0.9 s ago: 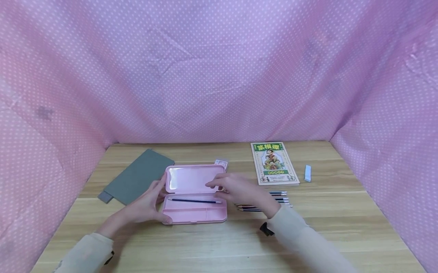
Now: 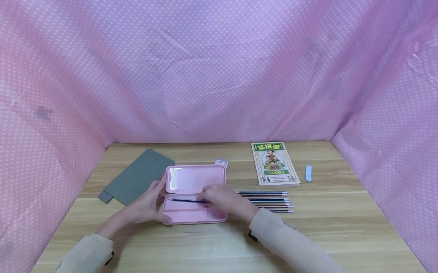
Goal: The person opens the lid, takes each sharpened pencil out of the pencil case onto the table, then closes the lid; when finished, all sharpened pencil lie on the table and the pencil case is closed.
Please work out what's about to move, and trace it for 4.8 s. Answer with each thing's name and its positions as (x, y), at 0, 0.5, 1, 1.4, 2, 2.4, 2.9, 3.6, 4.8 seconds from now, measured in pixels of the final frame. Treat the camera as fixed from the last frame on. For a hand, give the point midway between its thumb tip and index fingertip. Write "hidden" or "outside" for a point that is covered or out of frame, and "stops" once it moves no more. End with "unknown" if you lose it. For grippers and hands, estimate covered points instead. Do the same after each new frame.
dark blue striped pencil: (195, 201) (195, 203) (195, 203) (195, 196) (210, 190) (239, 198) (265, 209) (272, 215) (267, 213)
right hand: (198, 206) (197, 207) (198, 206) (201, 200) (222, 194) (253, 200) (277, 212) (282, 219) (276, 217)

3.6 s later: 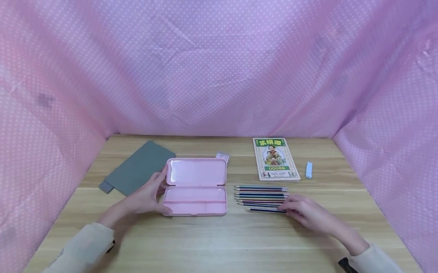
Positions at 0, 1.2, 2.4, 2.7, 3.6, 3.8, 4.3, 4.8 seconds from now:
pink pencil case: (196, 189) (196, 189) (195, 191) (195, 191) (194, 201) stops
left hand: (167, 188) (166, 189) (163, 189) (164, 190) (165, 193) (170, 199) stops
right hand: (282, 215) (276, 212) (225, 177) (220, 180) (219, 189) (217, 195) (217, 199) (216, 199)

